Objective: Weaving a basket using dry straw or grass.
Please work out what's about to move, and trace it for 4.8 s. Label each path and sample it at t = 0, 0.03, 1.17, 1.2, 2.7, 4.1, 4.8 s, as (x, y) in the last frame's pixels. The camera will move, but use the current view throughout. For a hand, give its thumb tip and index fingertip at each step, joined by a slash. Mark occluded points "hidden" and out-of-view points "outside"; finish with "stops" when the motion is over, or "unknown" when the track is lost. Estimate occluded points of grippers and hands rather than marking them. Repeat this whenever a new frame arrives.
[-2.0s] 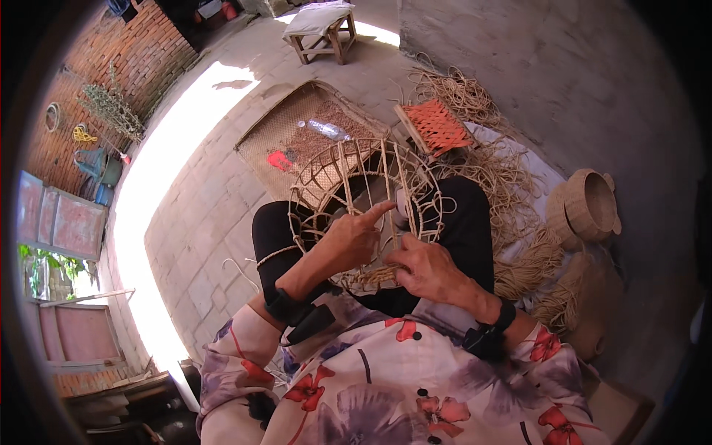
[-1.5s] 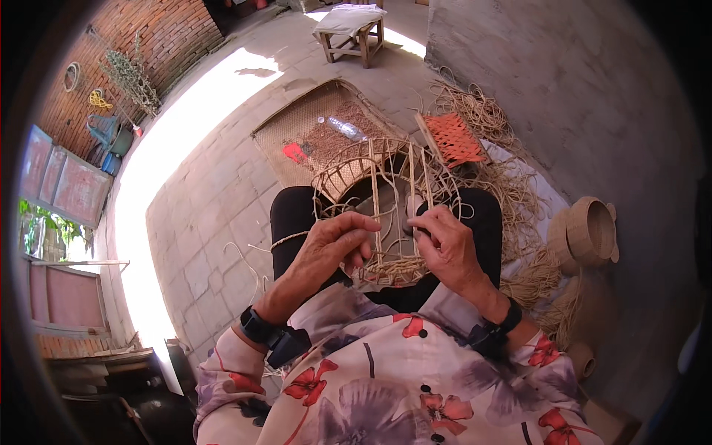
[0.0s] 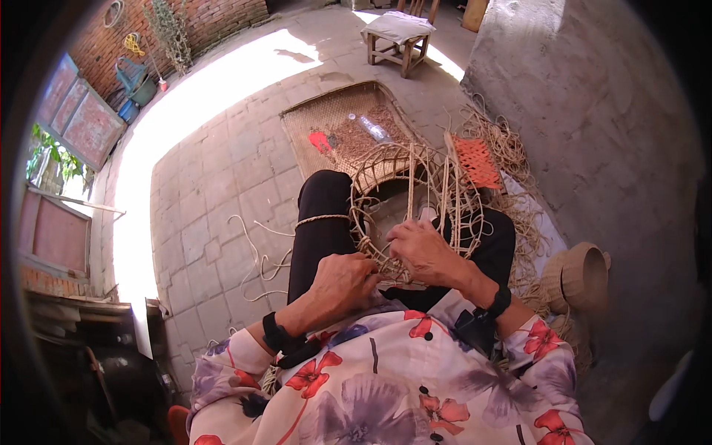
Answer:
twisted straw weaving strand: (382, 254) (381, 254) (340, 258) (332, 255) (392, 259) (418, 171) (382, 121)
left hand: (377, 277)/(368, 276) (378, 278)/(369, 277) (306, 254)/(310, 237) (299, 248)/(299, 231) (369, 283)/(370, 271) (390, 267)/(388, 258) (387, 148)/(387, 152)
right hand: (395, 263)/(396, 257) (395, 261)/(396, 257) (461, 238)/(457, 232) (465, 237)/(462, 232) (425, 265)/(423, 251) (428, 136)/(420, 151) (389, 130)/(392, 139)

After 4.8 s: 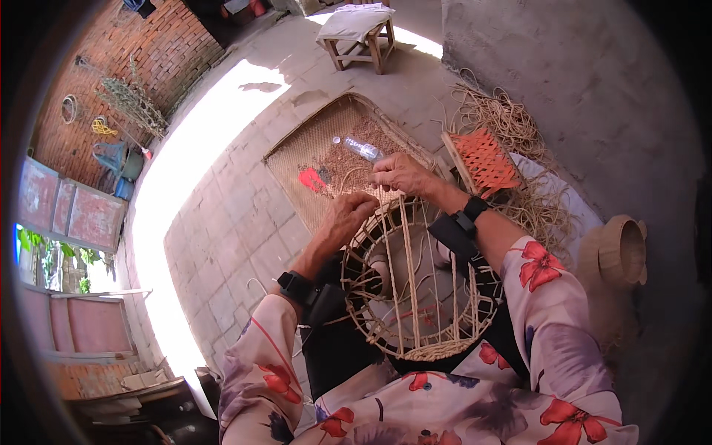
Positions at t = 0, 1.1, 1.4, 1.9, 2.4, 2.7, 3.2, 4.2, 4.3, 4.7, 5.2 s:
round partly woven straw basket frame: (419, 273) (420, 279) (414, 280) (422, 278) (420, 295) (421, 293) (422, 296) (424, 292) (424, 290) (422, 299) (421, 305)
twisted straw weaving strand: (358, 171) (383, 204) (385, 224) (390, 263) (401, 302) (411, 299) (401, 322) (399, 312) (400, 311) (412, 336) (395, 383)
left hand: (372, 206)/(375, 206) (378, 205)/(377, 202) (383, 204)/(383, 206) (368, 197)/(367, 194) (385, 372)/(391, 355) (388, 371)/(392, 348) (383, 371)/(386, 362) (384, 302)/(396, 264) (394, 299)/(406, 263) (386, 316)/(393, 308) (400, 412)/(390, 412)
right hand: (370, 179)/(376, 187) (387, 188)/(389, 185) (389, 221)/(395, 214) (393, 237)/(400, 237) (409, 310)/(413, 308) (415, 306)/(415, 300) (407, 323)/(407, 316) (420, 348)/(417, 341) (424, 346)/(415, 339) (438, 340)/(432, 327) (396, 370)/(405, 371)

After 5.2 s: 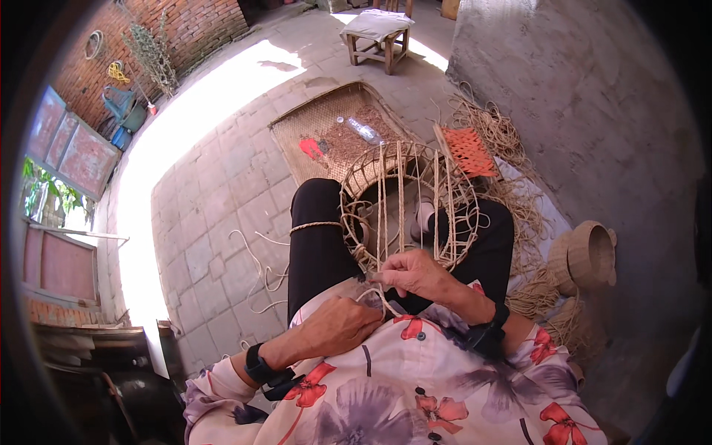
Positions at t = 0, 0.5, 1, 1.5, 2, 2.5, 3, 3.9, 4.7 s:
twisted straw weaving strand: (376, 293) (367, 302) (367, 301) (372, 295) (368, 318) (367, 316) (379, 295) (375, 260) (371, 283)
left hand: (379, 324)/(367, 327) (375, 262)/(374, 257) (376, 273)/(375, 261) (377, 270)/(375, 261) (377, 268)/(374, 262) (377, 268)/(375, 258) (377, 278)/(375, 265) (372, 285)/(373, 272) (363, 274)/(369, 266)
right hand: (378, 278)/(386, 285) (377, 305)/(381, 313) (375, 306)/(381, 310) (402, 293)/(407, 296) (407, 245)/(399, 230) (390, 252)/(385, 245) (389, 253)/(386, 247) (383, 259)/(385, 255) (390, 307)/(390, 300)

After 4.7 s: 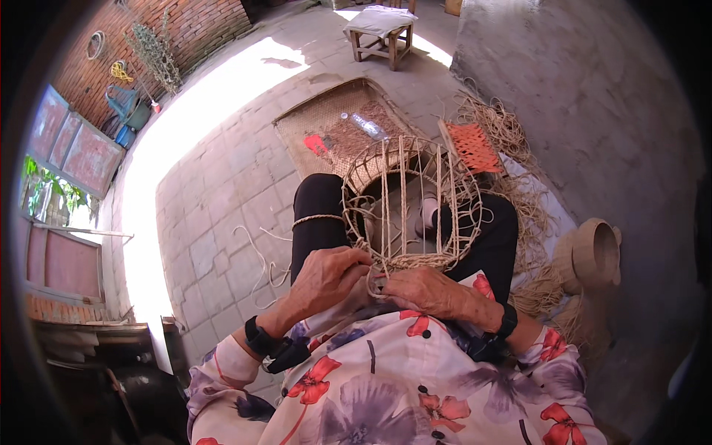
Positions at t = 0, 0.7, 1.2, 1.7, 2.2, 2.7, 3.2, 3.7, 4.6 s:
twisted straw weaving strand: (374, 278) (391, 228) (427, 232) (388, 235) (417, 240) (458, 228) (453, 220) (430, 197) (451, 232)
left hand: (366, 269)/(372, 261) (385, 265)/(390, 256) (388, 256)/(384, 251) (388, 255)/(388, 252) (388, 264)/(387, 257) (381, 261)/(381, 256) (407, 254)/(411, 248) (418, 249)/(408, 245) (431, 254)/(432, 244)
right hand: (393, 302)/(392, 295) (421, 240)/(416, 250) (452, 208)/(445, 218) (393, 221)/(398, 222) (435, 244)/(428, 243) (461, 225)/(454, 234) (459, 227)/(450, 236) (422, 215)/(420, 211) (464, 244)/(458, 245)

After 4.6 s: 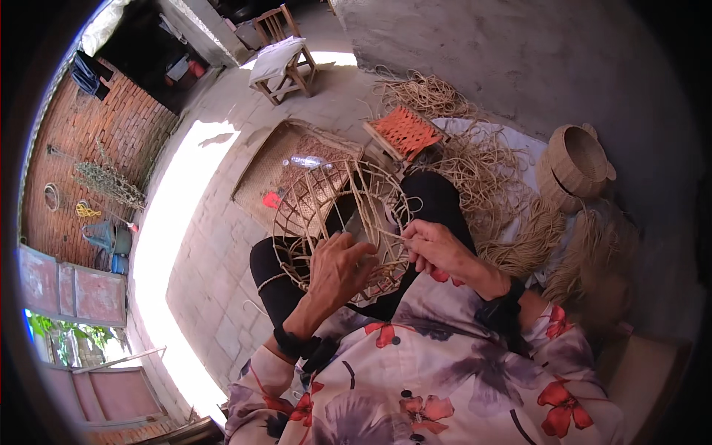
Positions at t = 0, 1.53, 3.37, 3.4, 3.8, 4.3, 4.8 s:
twisted straw weaving strand: (389, 235) (413, 252) (423, 221) (423, 222) (443, 251) (434, 260) (417, 260)
left hand: (376, 266)/(372, 257) (392, 247)/(389, 228) (395, 237)/(401, 230) (399, 239)/(405, 232) (392, 241)/(395, 235) (400, 257)/(400, 250) (401, 255)/(402, 243)
right hand: (406, 240)/(405, 241) (427, 245)/(432, 235) (402, 262)/(399, 245) (402, 263)/(398, 244) (417, 265)/(416, 261) (442, 250)/(453, 236) (413, 264)/(415, 264)

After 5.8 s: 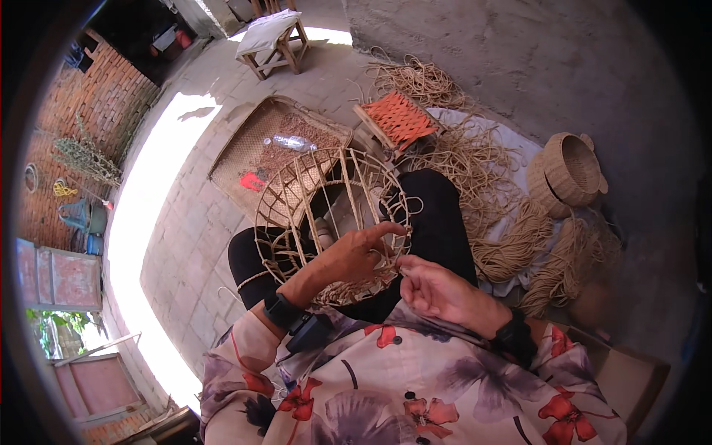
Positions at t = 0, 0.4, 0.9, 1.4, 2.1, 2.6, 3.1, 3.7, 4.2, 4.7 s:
left hand: (378, 258)/(401, 235) (380, 265)/(406, 228) (374, 263)/(393, 248) (332, 288)/(330, 285) (330, 289)/(328, 288) (323, 290)/(320, 289) (337, 229)/(340, 217) (348, 269)/(360, 250) (326, 293)/(320, 293) (250, 284)/(247, 282)
right hand: (409, 267)/(397, 266) (400, 265)/(391, 261) (417, 262)/(410, 264) (403, 245)/(394, 227) (397, 250)/(384, 226) (393, 275)/(370, 261) (368, 285)/(363, 275) (370, 278)/(368, 271) (370, 277)/(363, 270) (348, 270)/(346, 266)

